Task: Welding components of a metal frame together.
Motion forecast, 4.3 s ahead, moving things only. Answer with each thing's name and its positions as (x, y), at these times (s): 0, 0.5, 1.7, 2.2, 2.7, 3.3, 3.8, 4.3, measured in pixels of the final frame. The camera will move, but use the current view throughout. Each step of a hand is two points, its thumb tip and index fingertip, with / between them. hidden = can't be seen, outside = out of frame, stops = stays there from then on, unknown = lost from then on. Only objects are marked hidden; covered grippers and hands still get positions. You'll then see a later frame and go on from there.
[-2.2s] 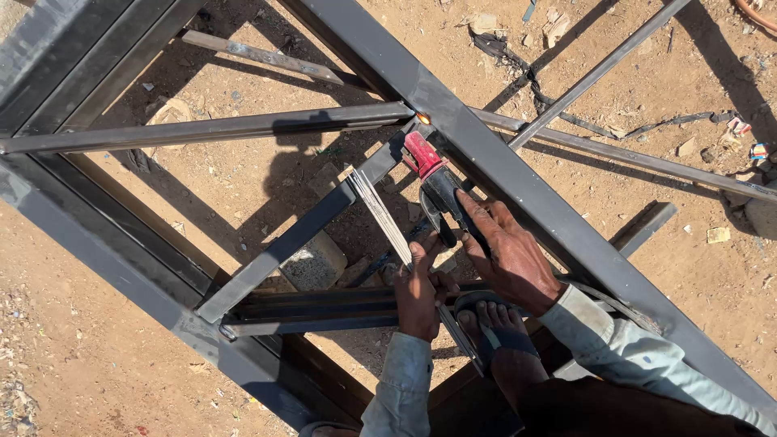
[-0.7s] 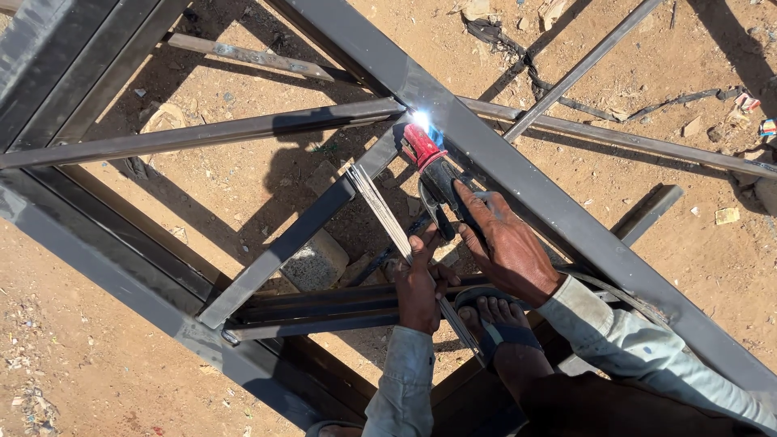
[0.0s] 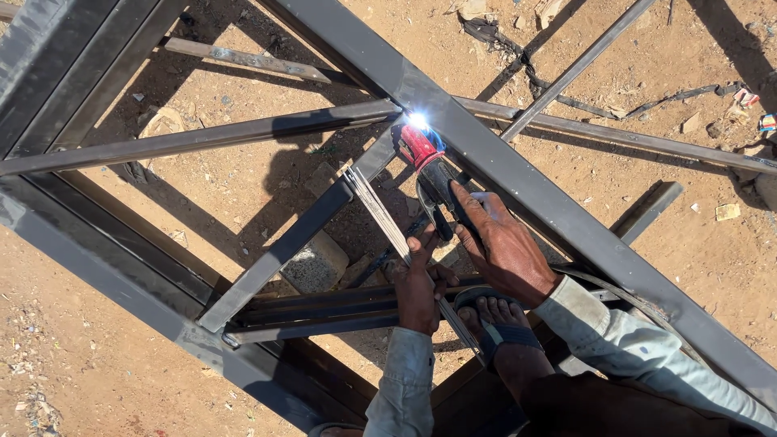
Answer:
red and black electrode holder: (439, 180) (439, 180) (439, 180) (476, 186) (436, 161) (330, 165) (307, 182) (378, 173)
bundle of welding rods: (408, 257) (408, 258) (410, 258) (331, 227) (174, 395) (237, 332) (257, 324) (209, 307)
single welding rod: hidden hidden hidden hidden hidden (226, 268) (238, 257) (203, 243)
left hand: (412, 237)/(433, 228) (410, 238)/(433, 228) (412, 239)/(434, 228) (356, 229)/(375, 237) (183, 401)/(200, 403) (239, 311)/(248, 319) (262, 312)/(272, 317) (221, 296)/(232, 301)
right hand: (458, 232)/(458, 182) (457, 231)/(458, 182) (460, 230)/(459, 178) (535, 190)/(467, 193) (499, 270)/(445, 132) (329, 208)/(336, 164) (330, 233)/(327, 171) (388, 218)/(395, 185)

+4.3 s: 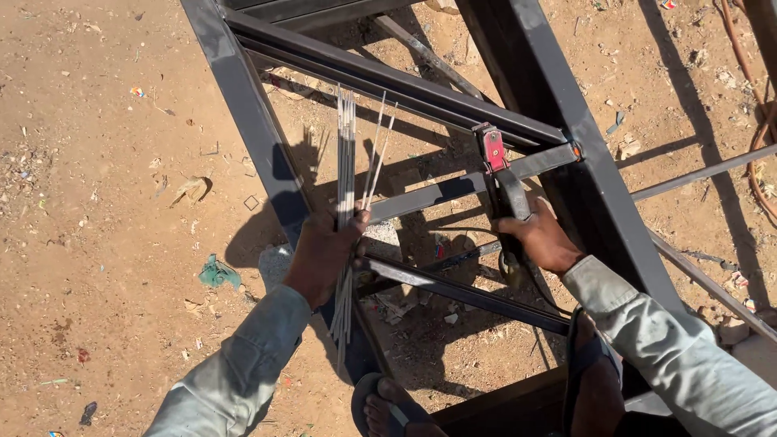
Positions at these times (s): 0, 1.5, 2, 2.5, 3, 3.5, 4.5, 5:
red and black electrode holder: (504, 188) (481, 203) (482, 226) (456, 247) (443, 298) (460, 293) (427, 314) (423, 311)
bundle of welding rods: (346, 218) (247, 169) (219, 160) (197, 164) (203, 193) (412, 332) (379, 340) (378, 337)
single welding rod: (380, 164) (370, 167) (351, 150) (321, 168) (354, 209) (399, 204) (375, 234) (369, 236)
left hand: (366, 213)/(365, 224) (265, 179)/(253, 168) (227, 158)/(218, 141) (219, 178)/(191, 163) (244, 204)/(248, 197) (385, 355)/(394, 327) (397, 358)/(396, 337) (396, 357)/(396, 336)
right hand: (499, 224)/(505, 205) (472, 238)/(494, 206) (495, 245)/(462, 238) (471, 265)/(439, 250) (416, 359)/(419, 301) (422, 338)/(441, 303) (392, 359)/(421, 302) (392, 359)/(419, 301)

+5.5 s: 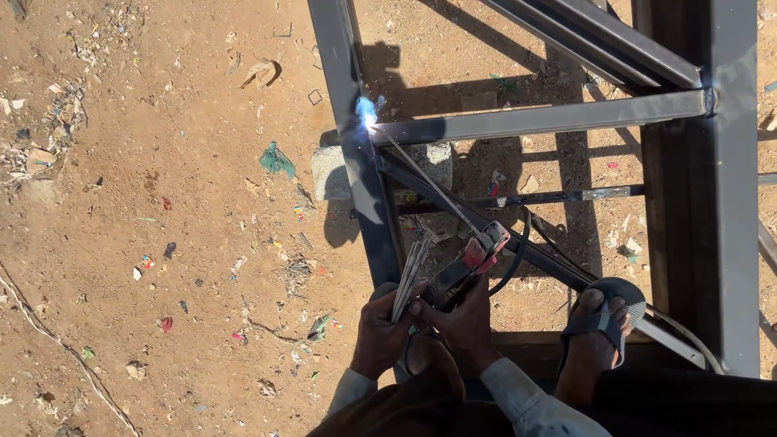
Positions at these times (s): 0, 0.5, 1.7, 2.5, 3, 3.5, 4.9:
red and black electrode holder: (459, 272) (460, 272) (464, 272) (465, 272) (467, 270) (468, 271) (479, 270)
left hand: (418, 304)/(425, 285) (420, 306)/(426, 285) (422, 308)/(428, 288) (424, 310)/(430, 289) (424, 309)/(429, 288) (426, 308)/(430, 286) (431, 314)/(435, 292)
right hand: (414, 306)/(456, 266) (415, 306)/(457, 259) (416, 309)/(455, 271) (417, 308)/(456, 269) (416, 308)/(460, 266) (417, 308)/(457, 270) (430, 306)/(462, 279)

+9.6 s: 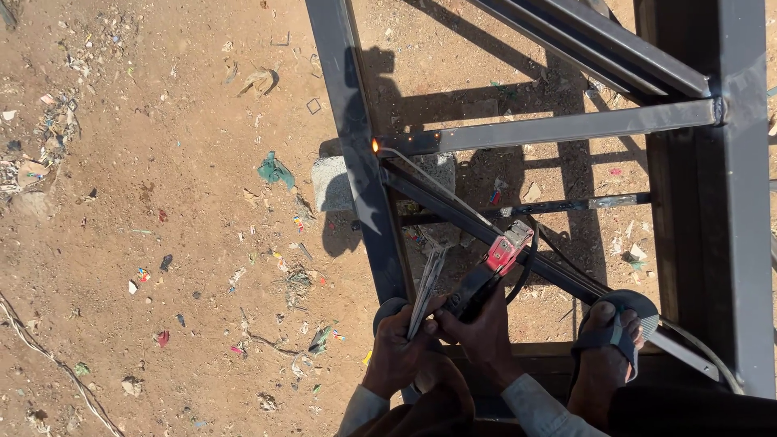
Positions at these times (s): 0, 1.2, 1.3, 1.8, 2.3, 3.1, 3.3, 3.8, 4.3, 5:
red and black electrode holder: (484, 274) (481, 270) (480, 270) (484, 273) (478, 272) (479, 270) (479, 270) (481, 271) (480, 269) (541, 263)
single welding rod: (443, 188) (443, 191) (441, 190) (444, 187) (439, 190) (440, 191) (440, 191) (442, 193) (442, 193) (519, 154)
right hand: (438, 313)/(468, 282) (436, 311)/(468, 277) (436, 311)/(468, 277) (437, 312)/(467, 281) (433, 313)/(468, 276) (434, 312)/(466, 278) (433, 312)/(468, 276) (435, 314)/(468, 278) (434, 313)/(466, 278) (477, 295)/(515, 262)

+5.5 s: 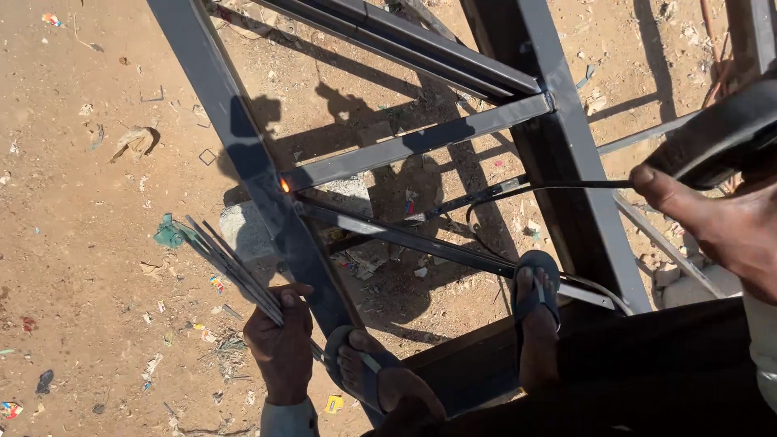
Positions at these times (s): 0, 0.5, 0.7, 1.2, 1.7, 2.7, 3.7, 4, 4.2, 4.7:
red and black electrode holder: (716, 140) (763, 184) (666, 202) (547, 233) (543, 230) (537, 227) (533, 231) stops
bundle of welding rods: (253, 288) (274, 308) (386, 287) (469, 273) (477, 268) (476, 267) (470, 273) stops
single welding rod: (482, 136) (571, 116) (610, 107) (519, 147) (520, 149) (516, 149) stops
left hand: (289, 293)/(306, 294) (304, 339)/(311, 328) (378, 321)/(379, 298) (484, 259)/(503, 257) (497, 254)/(510, 254) (493, 253)/(508, 254) (482, 257)/(499, 259) stops
right hand: (643, 183)/(662, 163) (700, 222)/(724, 186) (606, 261)/(657, 189) (520, 264)/(559, 220) (522, 259)/(558, 217) (518, 259)/(556, 218) (516, 261)/(554, 222) stops

